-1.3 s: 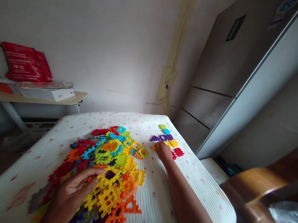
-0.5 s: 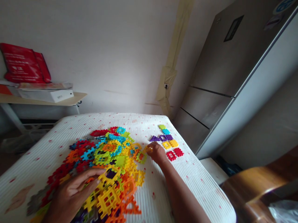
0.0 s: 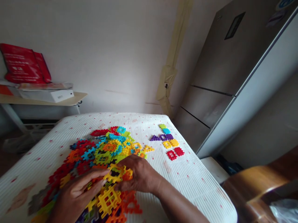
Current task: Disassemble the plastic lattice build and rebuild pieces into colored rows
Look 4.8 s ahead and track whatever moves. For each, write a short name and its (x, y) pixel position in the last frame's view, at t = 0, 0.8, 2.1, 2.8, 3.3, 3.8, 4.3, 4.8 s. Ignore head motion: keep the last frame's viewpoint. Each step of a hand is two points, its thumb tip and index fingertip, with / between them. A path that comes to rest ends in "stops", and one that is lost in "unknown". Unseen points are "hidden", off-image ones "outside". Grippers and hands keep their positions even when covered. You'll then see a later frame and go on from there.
yellow square frame piece: (114, 174) (158, 145) stops
lime green solid square tile: (121, 161) (121, 161) (121, 161) (121, 161) (120, 166) (108, 162) (102, 164) (111, 155)
left hand: (104, 180)/(107, 173) (107, 179)/(109, 175) (107, 179)/(109, 176) (104, 175)/(107, 173) (105, 175)/(110, 169) (101, 173)/(102, 165) (98, 168)/(96, 168) unknown
right hand: (114, 195)/(116, 166) (158, 147)/(161, 145) (149, 149)/(145, 150) (146, 152)/(140, 149) (123, 168)/(122, 163) (109, 170)/(120, 171) (100, 178)/(102, 157) (112, 163)/(113, 146)

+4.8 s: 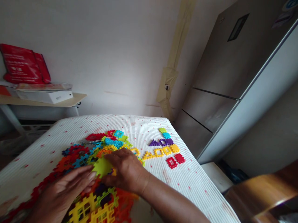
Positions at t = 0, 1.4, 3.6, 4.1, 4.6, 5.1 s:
lime green solid square tile: (102, 167) (161, 128) (161, 129) hidden hidden hidden
lime green solid square tile: hidden (124, 138) (133, 136) (159, 123) (161, 128) (160, 128)
right hand: (104, 175)/(107, 155) (160, 130)/(161, 126) (130, 142)/(136, 136) (157, 127)/(160, 124) (160, 130)/(164, 127) (158, 131)/(163, 126)

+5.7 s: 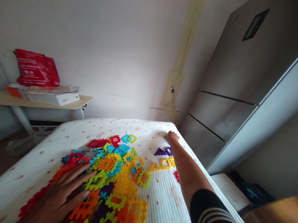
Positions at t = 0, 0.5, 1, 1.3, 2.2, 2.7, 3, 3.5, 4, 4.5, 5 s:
lime green square frame piece: (132, 139) (132, 138) (149, 138) (151, 140) (158, 137) stops
lime green square frame piece: (144, 178) (144, 178) (144, 178) (144, 178) (144, 178) (144, 178) (144, 178) (144, 178) (143, 179) (152, 153) (159, 134)
right hand: (165, 136)/(170, 133) (130, 143)/(133, 136) (149, 135)/(147, 134) (153, 136)/(154, 133) (159, 139)/(160, 137) (161, 138)/(161, 137) (150, 138)/(149, 137) (134, 154)/(135, 149) (140, 177)/(142, 164) (155, 158)/(150, 146) (164, 138)/(158, 132)

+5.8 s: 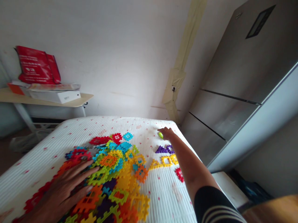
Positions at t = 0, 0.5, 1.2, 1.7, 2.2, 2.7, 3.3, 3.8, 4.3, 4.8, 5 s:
lime green solid square tile: hidden hidden hidden (109, 159) (107, 180) (117, 175) (155, 146) (171, 131) (171, 132) stops
left hand: (88, 185)/(97, 169) (88, 185)/(97, 169) (90, 184)/(97, 169) (82, 180)/(94, 166) (99, 184)/(108, 168) (112, 178)/(118, 164) (118, 174)/(125, 156) (102, 182)/(109, 167) (102, 183)/(109, 169) (101, 180)/(102, 177) (95, 181)/(99, 179)
right hand: (164, 137)/(157, 131) (164, 138)/(159, 134) (124, 151)/(122, 147) (122, 160)/(117, 158) (123, 176)/(117, 177) (123, 181)/(123, 172) (156, 155)/(150, 142) (175, 137)/(169, 130) unknown

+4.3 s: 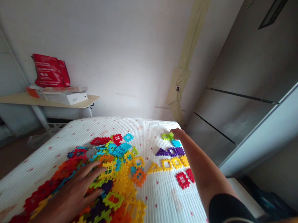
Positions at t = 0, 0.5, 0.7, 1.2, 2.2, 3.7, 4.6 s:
lime green solid square tile: hidden hidden hidden (103, 174) (77, 186) (110, 155) (172, 134)
left hand: (99, 185)/(106, 170) (97, 182)/(98, 179) (91, 183)/(95, 181) (87, 185)/(93, 180) unknown

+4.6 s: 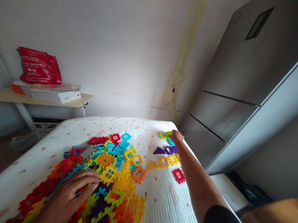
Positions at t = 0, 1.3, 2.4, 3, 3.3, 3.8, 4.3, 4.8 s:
lime green window lattice piece: hidden hidden (115, 155) (91, 173) (87, 177) (89, 178) (145, 136) (153, 137)
left hand: (99, 185)/(99, 184) (98, 185)/(99, 186) (95, 185)/(101, 182) (90, 181)/(88, 186) (83, 181)/(85, 180) (77, 185)/(84, 181) (87, 181)/(91, 170) (86, 181)/(91, 173)
right hand: (170, 136)/(172, 133) (155, 133)/(155, 127) (119, 154)/(120, 149) (97, 168)/(92, 169) (90, 176)/(94, 172) (86, 191)/(95, 180) (144, 141)/(147, 138) (154, 139)/(156, 137)

